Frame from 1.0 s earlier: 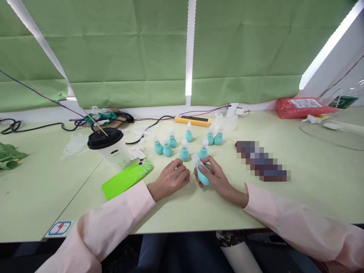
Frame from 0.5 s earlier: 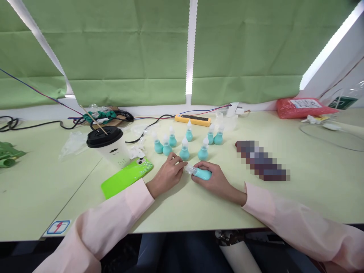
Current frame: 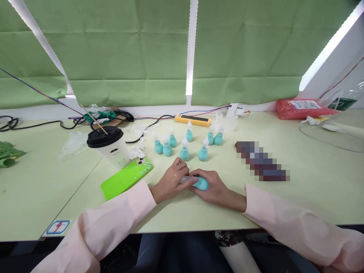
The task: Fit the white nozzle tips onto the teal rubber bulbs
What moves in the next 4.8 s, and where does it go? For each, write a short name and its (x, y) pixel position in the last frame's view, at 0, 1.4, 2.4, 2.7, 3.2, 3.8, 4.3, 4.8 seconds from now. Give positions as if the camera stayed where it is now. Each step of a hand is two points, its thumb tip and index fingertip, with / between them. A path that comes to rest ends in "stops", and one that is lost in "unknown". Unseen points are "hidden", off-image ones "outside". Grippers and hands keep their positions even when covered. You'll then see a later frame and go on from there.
teal rubber bulb: (200, 184) (201, 169) stops
teal rubber bulb: (203, 154) (203, 154) (205, 188) (206, 188) (202, 188) stops
translucent white nozzle: (187, 179) (173, 164) hidden hidden hidden hidden hidden hidden
translucent white nozzle: (205, 143) (205, 143) (192, 182) (195, 182) (190, 181) (192, 180) hidden hidden
left hand: (195, 179)/(188, 182) (176, 163)/(174, 160) (190, 171)/(180, 189) (182, 161)/(176, 172) (186, 172)/(188, 165) (189, 180)/(190, 179) (189, 177)/(189, 178) (192, 179)/(195, 179)
right hand: (190, 186)/(189, 179) (207, 154)/(213, 146) (196, 189)/(199, 190) (197, 189)/(197, 187) (194, 189)/(193, 185) (196, 185)/(201, 187) (196, 187)/(202, 190) (196, 186)/(201, 190)

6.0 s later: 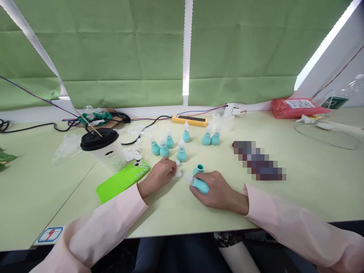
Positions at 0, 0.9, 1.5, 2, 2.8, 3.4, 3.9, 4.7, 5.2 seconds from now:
teal rubber bulb: (198, 169) (198, 169) (198, 169) (198, 169) (200, 173) (206, 150) stops
teal rubber bulb: (200, 186) (197, 194) (209, 181) (207, 158) (209, 162) (219, 148) stops
teal rubber bulb: (181, 155) (181, 155) (181, 155) (181, 155) (181, 155) (181, 155) (181, 154) (200, 179) (199, 168)
translucent white nozzle: (189, 179) (188, 190) (177, 171) (176, 163) hidden hidden hidden hidden hidden
translucent white nozzle: (181, 144) (181, 144) (181, 144) (181, 144) (181, 144) (181, 144) (183, 154) (185, 174) (188, 163)
left hand: (174, 170)/(175, 173) (187, 177)/(181, 194) (174, 159)/(172, 173) (176, 164)/(175, 161) (186, 167)/(186, 160) (181, 155)/(182, 142) (179, 148)/(185, 141) (187, 158)/(176, 176) (179, 158)/(173, 162)
right hand: (193, 186)/(196, 185) (188, 203)/(192, 198) (201, 186)/(202, 183) (203, 152)/(203, 155) (202, 177)/(198, 157) (206, 149)/(208, 146) (206, 150)/(215, 136) (197, 181)/(193, 179) (197, 171)/(192, 169)

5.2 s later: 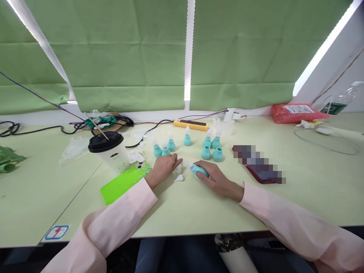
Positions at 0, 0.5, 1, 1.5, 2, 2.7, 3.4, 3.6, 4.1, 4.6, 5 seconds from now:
teal rubber bulb: (200, 171) (202, 173) (202, 174) (202, 174) (202, 175) (202, 175) (203, 171) (201, 177) (201, 186) (211, 157) (211, 159)
translucent white nozzle: (189, 165) (191, 170) (193, 168) (193, 167) (192, 167) (192, 168) (193, 165) (192, 175) (180, 168) (182, 162) hidden
left hand: (181, 160)/(175, 164) (190, 171)/(191, 164) (189, 169)/(191, 168) (186, 169)/(188, 168) (186, 168)/(187, 167) (190, 168)/(191, 169) (181, 168)/(190, 166) (188, 171)/(190, 170) (183, 160)/(178, 174) (184, 165)/(187, 160) (188, 168)/(192, 162)
right hand: (197, 173)/(193, 171) (196, 176)/(198, 172) (196, 174)/(201, 173) (198, 175)/(202, 174) (196, 171)/(202, 173) (196, 171)/(202, 173) (196, 175)/(198, 172) (191, 180)/(197, 182) (194, 189)/(198, 188) (205, 157)/(211, 157) (205, 159)/(210, 156)

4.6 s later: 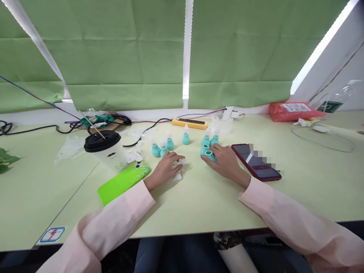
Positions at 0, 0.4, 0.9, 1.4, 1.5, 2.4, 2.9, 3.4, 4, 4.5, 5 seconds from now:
teal rubber bulb: (164, 152) (164, 152) (166, 154) (202, 174) (202, 174) (201, 188) (186, 214) (191, 194) (196, 182) (196, 185) (199, 164)
teal rubber bulb: (156, 151) (156, 151) (153, 147) (149, 143) stops
translucent white nozzle: (163, 143) (163, 143) (176, 155) (193, 170) (191, 169) (191, 185) (175, 216) (182, 187) (186, 177) (177, 159) (182, 161)
left hand: (183, 165)/(186, 159) (186, 167)/(190, 162) (169, 143)/(167, 131) (200, 174)/(197, 166) (197, 172)/(192, 170) (182, 156)/(180, 165) (183, 162)/(184, 156) (183, 165)/(186, 162) (195, 173)/(183, 182) (178, 151)/(174, 166) (186, 164)/(184, 158)
right hand: (204, 156)/(209, 156) (204, 158)/(209, 154) (203, 159)/(205, 155) (193, 174)/(192, 160) (193, 176)/(191, 170) (190, 196)/(190, 188) (177, 227)/(173, 211) (182, 198)/(179, 188) (187, 185)/(188, 186) (189, 187)/(194, 188) (196, 166)/(197, 160)

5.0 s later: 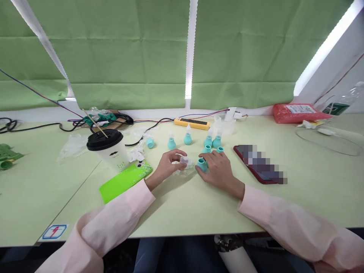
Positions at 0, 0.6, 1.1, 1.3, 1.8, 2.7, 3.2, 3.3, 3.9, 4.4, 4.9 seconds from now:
teal rubber bulb: (172, 144) (172, 144) (172, 144) (172, 144) (172, 144) (172, 144) (172, 144) (172, 144) (172, 144) (172, 145) (197, 166)
translucent white nozzle: (184, 161) (195, 166) (196, 164) (195, 166) (195, 167) (198, 166) (216, 156) (214, 159) (192, 159) hidden hidden
translucent white nozzle: (171, 135) (171, 135) (171, 135) (171, 135) (171, 135) (171, 135) (171, 135) (171, 135) (171, 135) (170, 135) (188, 153)
left hand: (189, 164)/(187, 157) (193, 166)/(193, 163) (191, 167)/(194, 167) (191, 168)/(193, 168) (190, 167)/(190, 170) (180, 159)/(181, 159) (177, 162)/(181, 162) (177, 162)/(181, 162) (173, 156)/(178, 153) (175, 135)/(172, 131) (188, 151)/(185, 150)
right hand: (198, 166)/(199, 160) (195, 169)/(194, 164) (195, 168)/(197, 164) (195, 168)/(196, 164) (195, 170)/(195, 167) (195, 167)/(199, 166) (213, 158)/(213, 155) (213, 162)/(212, 159) (190, 163)/(190, 158) (189, 169)/(188, 166) (193, 171)/(194, 155)

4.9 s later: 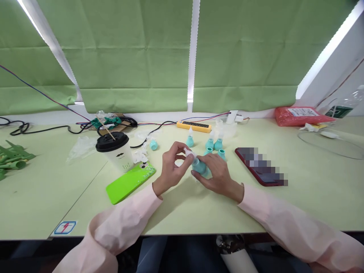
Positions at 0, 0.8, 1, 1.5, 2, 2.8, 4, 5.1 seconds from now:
teal rubber bulb: (199, 166) (206, 176) (205, 179) (206, 176) (205, 176) (206, 176) (209, 172) (207, 186)
translucent white nozzle: (190, 155) (192, 170) (190, 172) (193, 173) (193, 172) (193, 173) (193, 166) (176, 164)
left hand: (191, 152)/(187, 152) (184, 164)/(181, 160) (184, 161)/(185, 160) (191, 176)/(195, 172) (192, 174)/(193, 176) (190, 174)/(188, 176) (182, 165)/(184, 166) (183, 160)/(178, 173)
right hand: (195, 172)/(196, 157) (202, 178)/(199, 170) (201, 181)/(198, 174) (204, 178)/(200, 172) (205, 177)/(200, 173) (205, 177)/(201, 175) (201, 175)/(203, 168) (201, 189)/(199, 182)

